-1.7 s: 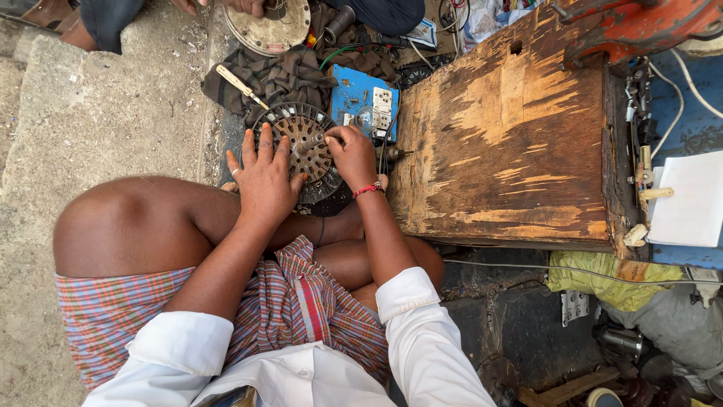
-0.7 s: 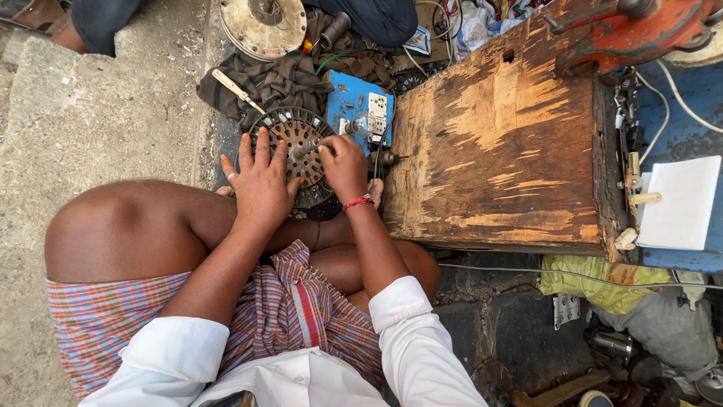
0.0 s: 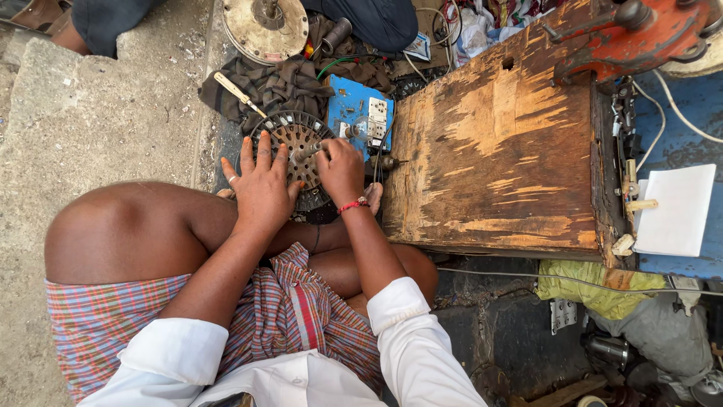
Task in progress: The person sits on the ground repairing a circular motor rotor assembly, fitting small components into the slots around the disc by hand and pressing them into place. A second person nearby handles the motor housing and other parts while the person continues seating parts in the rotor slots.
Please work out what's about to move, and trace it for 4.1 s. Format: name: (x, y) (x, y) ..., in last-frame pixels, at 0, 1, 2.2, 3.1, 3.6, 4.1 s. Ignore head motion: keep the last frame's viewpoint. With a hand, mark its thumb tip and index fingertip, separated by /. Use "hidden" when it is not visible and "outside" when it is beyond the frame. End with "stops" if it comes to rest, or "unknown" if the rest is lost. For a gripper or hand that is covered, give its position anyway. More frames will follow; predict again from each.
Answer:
small thin grey strip: (311, 151) (315, 147) (313, 149) (364, 172) (366, 170) hidden
left hand: (299, 187)/(282, 147) (299, 186)/(282, 147) (298, 186)/(283, 147) (244, 113)/(232, 103) (275, 111)/(270, 99) (229, 82)/(229, 70)
right hand: (319, 146)/(321, 145) (319, 143)/(319, 143) (321, 144)/(322, 141) (368, 174)/(366, 171) (373, 176)/(371, 167) (470, 269)/(454, 275)

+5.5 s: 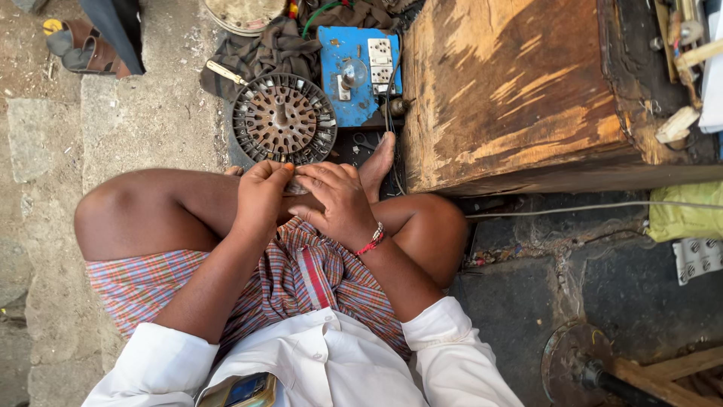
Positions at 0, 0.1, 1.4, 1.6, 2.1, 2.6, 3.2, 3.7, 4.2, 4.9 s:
small greyish-brown sandpaper scrap: (295, 185) (301, 183) (312, 206) (313, 212) (315, 216) (311, 213) (305, 216) (309, 186) (304, 187) (310, 192)
left hand: (287, 166)/(290, 172) (291, 167)/(295, 175) (305, 200)/(307, 197) (302, 210)/(305, 207) (304, 208)/(312, 211) (302, 212)/(303, 208) (300, 208)/(302, 218) (302, 186)/(301, 193) (295, 186)/(298, 194) (297, 180)/(304, 192)
right hand: (296, 206)/(300, 178) (300, 195)/(301, 177) (313, 202)/(316, 197) (313, 210)/(320, 206) (313, 213)/(322, 213) (312, 213)/(319, 211) (308, 218)/(321, 218) (312, 186)/(317, 184) (302, 195)/(310, 190) (300, 197)/(307, 192)

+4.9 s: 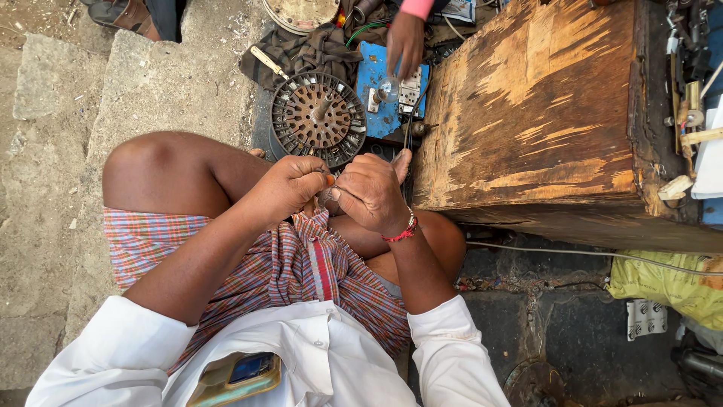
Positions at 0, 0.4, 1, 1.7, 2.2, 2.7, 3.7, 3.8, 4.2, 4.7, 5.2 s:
small thin grey strip: hidden hidden hidden hidden hidden (418, 142) (342, 156) (339, 164) (335, 168) (335, 170) (349, 115)
small greyish-brown sandpaper scrap: (329, 192) (322, 179) (326, 187) (329, 173) (338, 158) (362, 164) hidden hidden hidden hidden hidden
left hand: (327, 177)/(330, 190) (323, 181)/(320, 192) (324, 184)/(329, 194) (331, 174)/(330, 187) (343, 155)/(349, 168) (377, 160)/(379, 169) (336, 161)/(338, 165) (333, 164)/(334, 166) (332, 168)/(330, 165) (330, 169)/(328, 168) (319, 137)/(307, 99)
right hand: (334, 193)/(341, 190) (330, 188)/(335, 187) (333, 198)/(338, 193) (340, 184)/(342, 180) (408, 156)/(402, 160) (414, 144)/(411, 139) (355, 163)/(347, 147) (352, 163)/(347, 145) (345, 167)/(341, 165) (344, 173)/(340, 167) (355, 120)/(357, 118)

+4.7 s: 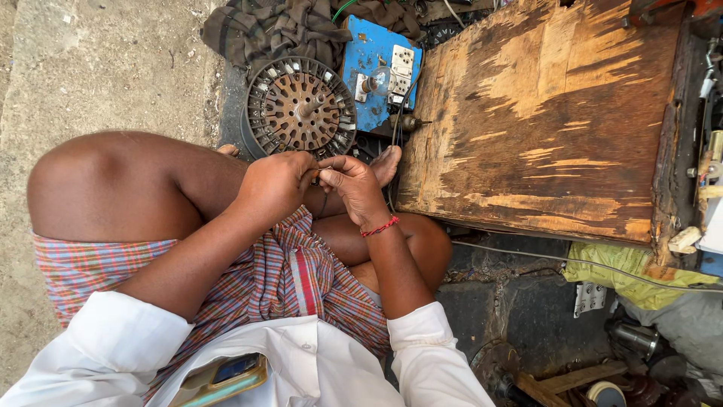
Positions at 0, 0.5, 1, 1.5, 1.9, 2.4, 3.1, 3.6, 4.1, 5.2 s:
small thin grey strip: (317, 171) (334, 108) (324, 112) (326, 104) stops
left hand: (313, 172)/(310, 171) (301, 135)/(288, 90) (310, 145)/(295, 94) stops
right hand: (327, 172)/(322, 165) (341, 114)/(343, 112) (325, 117)/(328, 112) (327, 109)/(328, 109) (330, 105)/(332, 102) (329, 105)/(331, 103) (331, 103)/(333, 99) (323, 97)/(328, 94) (338, 96)/(337, 95) (329, 107)/(334, 109)

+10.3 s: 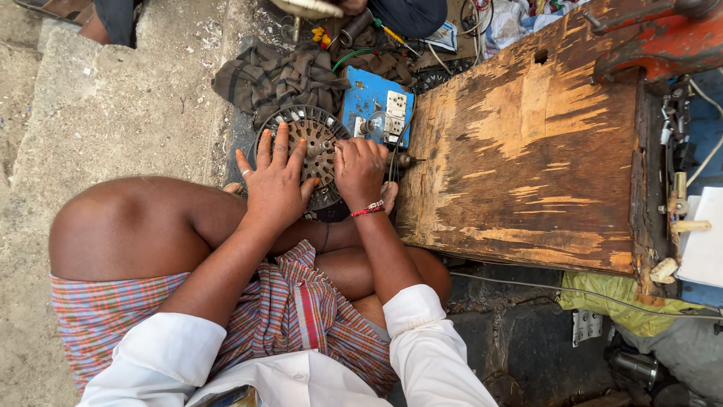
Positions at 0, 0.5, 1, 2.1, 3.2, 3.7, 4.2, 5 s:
right hand: (334, 148)/(338, 143) (319, 150)/(326, 150) (321, 152)/(328, 151) (325, 148)/(331, 148) (322, 151)/(326, 151) (318, 157)/(324, 154) (315, 155)/(322, 154) (316, 151)/(317, 145)

